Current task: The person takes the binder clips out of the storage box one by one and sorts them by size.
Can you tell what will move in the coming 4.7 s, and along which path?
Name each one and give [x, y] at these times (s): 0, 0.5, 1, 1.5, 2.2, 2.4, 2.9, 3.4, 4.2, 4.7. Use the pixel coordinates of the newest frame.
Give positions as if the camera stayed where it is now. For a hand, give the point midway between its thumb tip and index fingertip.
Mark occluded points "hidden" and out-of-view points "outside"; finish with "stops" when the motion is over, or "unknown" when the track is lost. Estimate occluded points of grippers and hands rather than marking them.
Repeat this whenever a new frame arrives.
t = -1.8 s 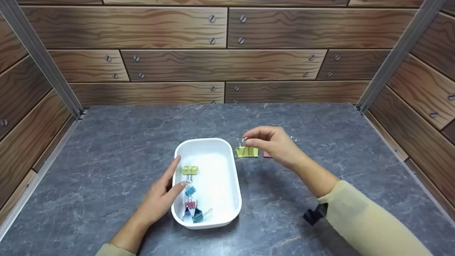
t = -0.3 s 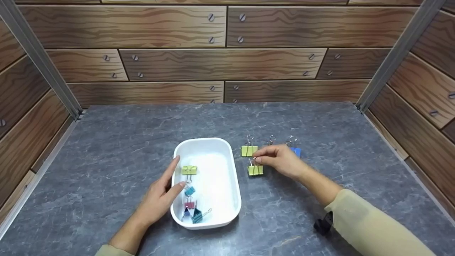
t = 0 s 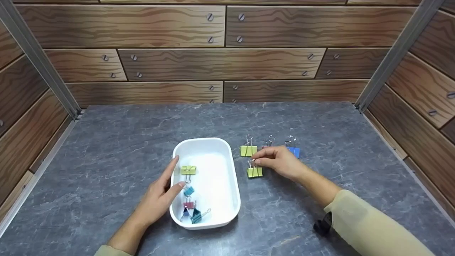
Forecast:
right hand: [259, 163] [259, 164] [259, 164] [260, 163] [244, 147] [229, 149] [198, 160] [192, 163] [192, 172] [193, 174]

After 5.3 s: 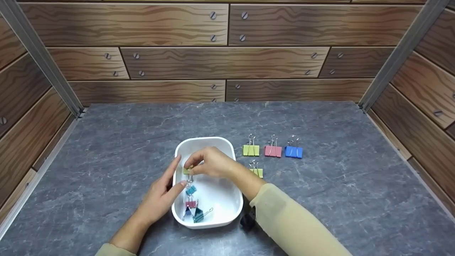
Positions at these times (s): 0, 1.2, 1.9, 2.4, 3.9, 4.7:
medium yellow binder clip: [187, 171] [194, 161] [231, 150] [261, 151] [277, 170] [277, 170]
right hand: [195, 173] [200, 152] [234, 141] [263, 143] [280, 160] [280, 163]

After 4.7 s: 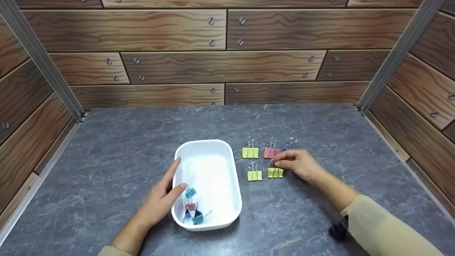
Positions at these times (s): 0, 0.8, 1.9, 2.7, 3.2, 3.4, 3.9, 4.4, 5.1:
right hand: [279, 165] [281, 165] [285, 155] [241, 163] [213, 197] [212, 203] [212, 212] stops

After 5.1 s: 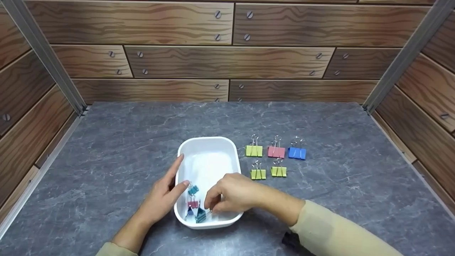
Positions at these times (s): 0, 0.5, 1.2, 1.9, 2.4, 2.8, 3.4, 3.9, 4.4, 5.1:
medium teal binder clip: [201, 216] [202, 216] [213, 205] [221, 182] [260, 165] [287, 164] [300, 169] [301, 172] stops
right hand: [218, 211] [216, 209] [212, 194] [228, 167] [264, 152] [291, 152] [305, 158] stops

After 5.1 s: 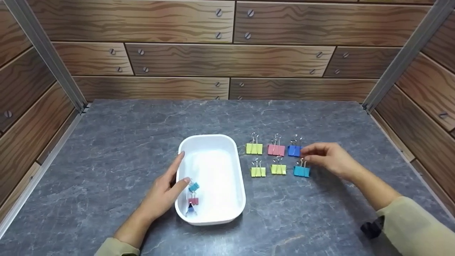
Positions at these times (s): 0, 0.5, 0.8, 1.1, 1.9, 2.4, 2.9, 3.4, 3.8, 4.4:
small pink binder clip: [193, 201] [193, 201] [193, 201] [193, 201] [193, 201] [193, 201] [193, 201] [195, 194] [211, 177] [251, 168]
right hand: [307, 158] [294, 149] [256, 159] [227, 171] [203, 189] [201, 197] [200, 198] [202, 189] [218, 172] [257, 163]

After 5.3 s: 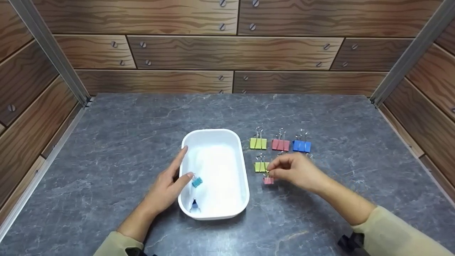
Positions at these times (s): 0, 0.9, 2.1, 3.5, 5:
right hand: [274, 175] [271, 181] [254, 167] [203, 209] [205, 210]

